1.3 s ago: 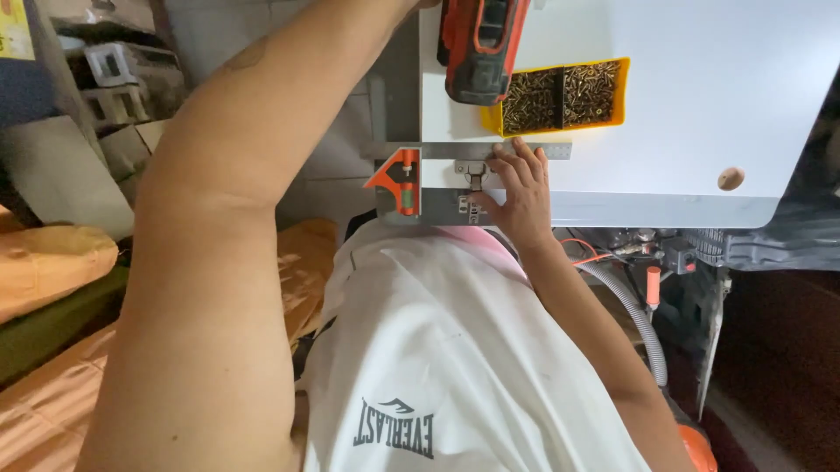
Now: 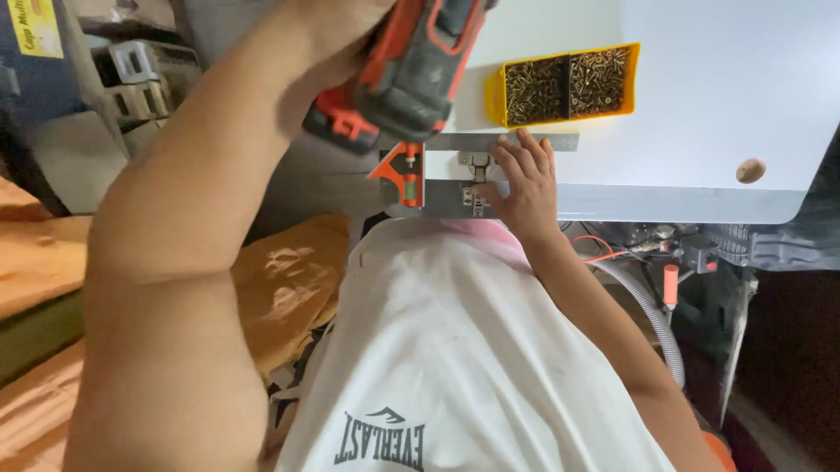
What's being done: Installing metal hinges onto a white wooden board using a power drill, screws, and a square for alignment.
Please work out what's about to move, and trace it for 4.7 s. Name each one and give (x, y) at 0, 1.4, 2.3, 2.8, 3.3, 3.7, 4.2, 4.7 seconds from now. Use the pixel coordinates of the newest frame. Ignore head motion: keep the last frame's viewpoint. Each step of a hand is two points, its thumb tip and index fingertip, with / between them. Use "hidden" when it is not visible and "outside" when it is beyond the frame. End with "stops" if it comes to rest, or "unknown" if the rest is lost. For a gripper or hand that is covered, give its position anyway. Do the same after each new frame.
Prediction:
orange and black cordless drill: (409, 66) (328, 225) (410, 206) (410, 201) stops
left hand: outside (354, 261)/(345, 235) (403, 226)/(383, 221) (402, 221)/(383, 214) (393, 220)/(377, 207) stops

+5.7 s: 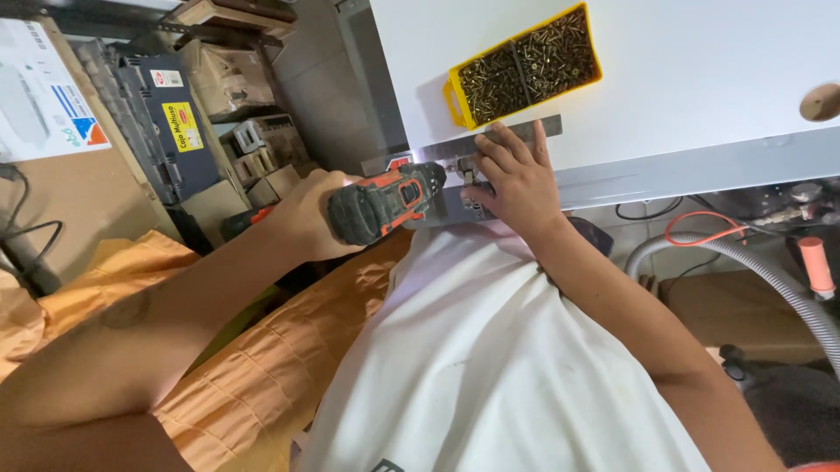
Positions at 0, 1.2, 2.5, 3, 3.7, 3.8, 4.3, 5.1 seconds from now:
orange and black cordless drill: (381, 205) (379, 207) (393, 216) (391, 211) (412, 209) (412, 208) (411, 205) (419, 208)
left hand: (378, 228)/(370, 224) (378, 232)/(366, 227) (374, 240)/(363, 236) (376, 232)/(364, 231) (383, 234)/(385, 226) (385, 234)/(385, 226) (382, 231)/(383, 221) (390, 233)/(389, 217)
right hand: (455, 192)/(475, 158) (457, 192)/(477, 157) (459, 194)/(477, 146) (462, 194)/(477, 138) stops

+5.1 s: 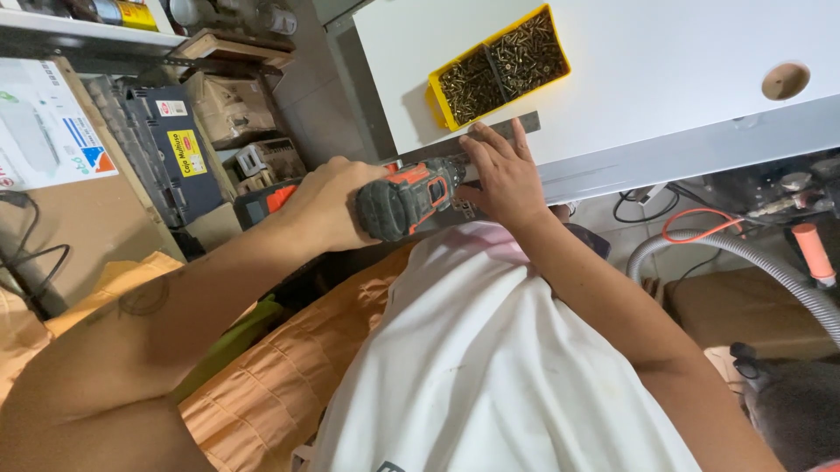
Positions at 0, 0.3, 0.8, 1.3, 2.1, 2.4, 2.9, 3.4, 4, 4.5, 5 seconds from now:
left hand: (377, 225)/(376, 211) (377, 226)/(381, 210) (375, 224)/(382, 208) (371, 221)/(376, 210) (371, 219)/(373, 208) (372, 220)/(374, 209) (371, 219)/(371, 211) (373, 219)/(375, 210) (382, 210)/(381, 202) (388, 228)/(393, 197) (396, 222)/(395, 203)

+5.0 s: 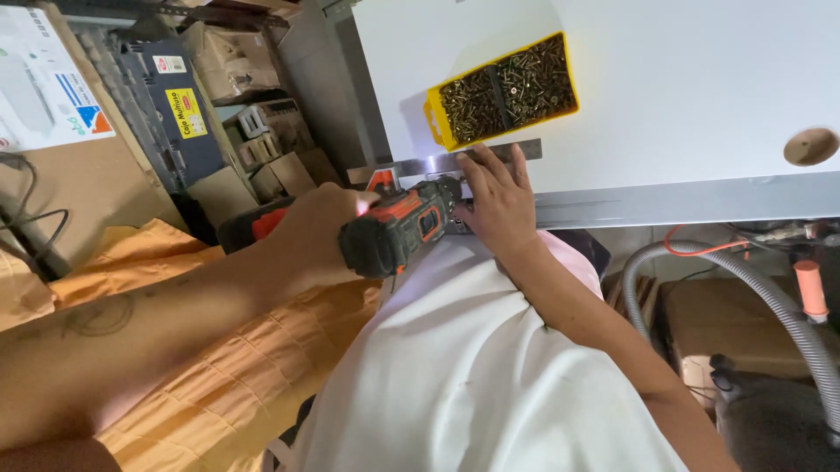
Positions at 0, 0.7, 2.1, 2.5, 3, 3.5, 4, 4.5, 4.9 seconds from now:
orange and black cordless drill: (394, 229) (394, 233) (276, 85) outside outside (429, 3) stops
left hand: (375, 258)/(376, 236) (376, 249)/(382, 226) (313, 117)/(297, 76) outside outside (372, 50)/(359, 25) (377, 176)/(357, 144) (392, 174)/(382, 161) (394, 169)/(381, 161)
right hand: (452, 211)/(461, 157) (453, 204)/(462, 157) (431, 211)/(455, 158) (440, 203)/(458, 157) (442, 202)/(457, 157) (440, 202)/(460, 161) (446, 207)/(460, 154) (434, 203)/(455, 175) (447, 198)/(462, 199)

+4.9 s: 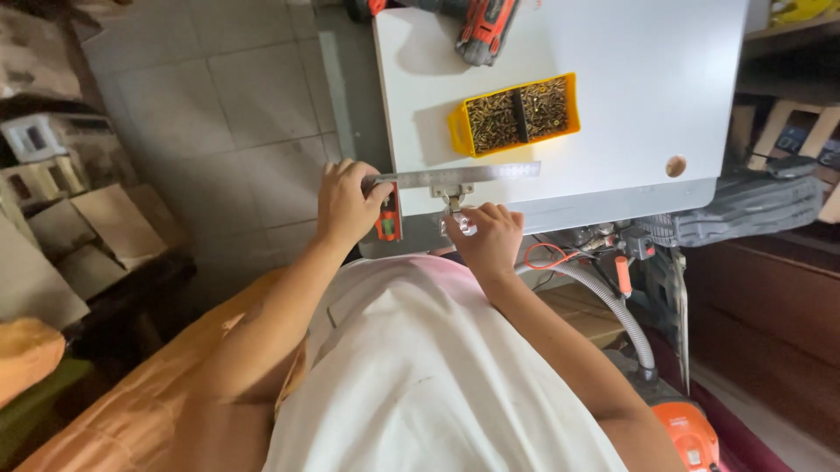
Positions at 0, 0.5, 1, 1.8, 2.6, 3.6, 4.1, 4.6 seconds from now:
combination square with orange head: (391, 194) (408, 204) (523, 198) (502, 235) (752, 226) (757, 164) (759, 161) (756, 158)
metal cabinet hinge: (454, 205) (495, 233) (670, 181) (664, 182) (693, 178) (684, 182) (697, 182) (694, 181)
left hand: (395, 187)/(376, 179) (409, 194)/(391, 185) (514, 189)/(496, 185) (495, 221)/(481, 216) (703, 220)/(685, 213) (655, 204)/(671, 177) (665, 194)/(685, 174) (664, 182)/(679, 166)
right hand: (445, 215)/(462, 215) (495, 241)/(507, 242) (667, 196)/(676, 192) (669, 182)/(669, 192) (784, 210)/(762, 200) (729, 158)/(730, 152) (733, 153)/(731, 150) (725, 153)/(727, 146)

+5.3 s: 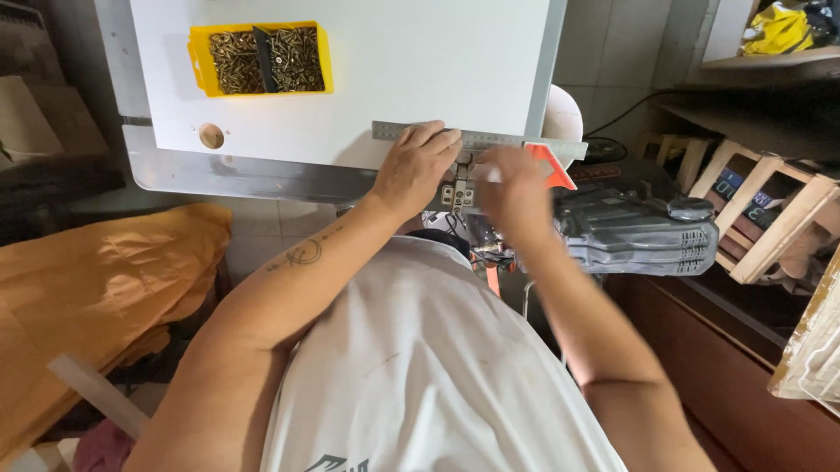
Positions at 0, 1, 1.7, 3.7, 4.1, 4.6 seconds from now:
orange and black cordless drill: outside outside outside outside (335, 205) (358, 190)
left hand: (449, 167)/(457, 150) (442, 158)/(457, 144) (439, 178)/(455, 142) outside (313, 238)/(320, 211) (341, 225)/(325, 203)
right hand: (476, 177)/(482, 156) (435, 206)/(469, 168) (434, 181)/(460, 146) (428, 203)/(458, 160) (426, 211)/(454, 162) (427, 213)/(455, 163)

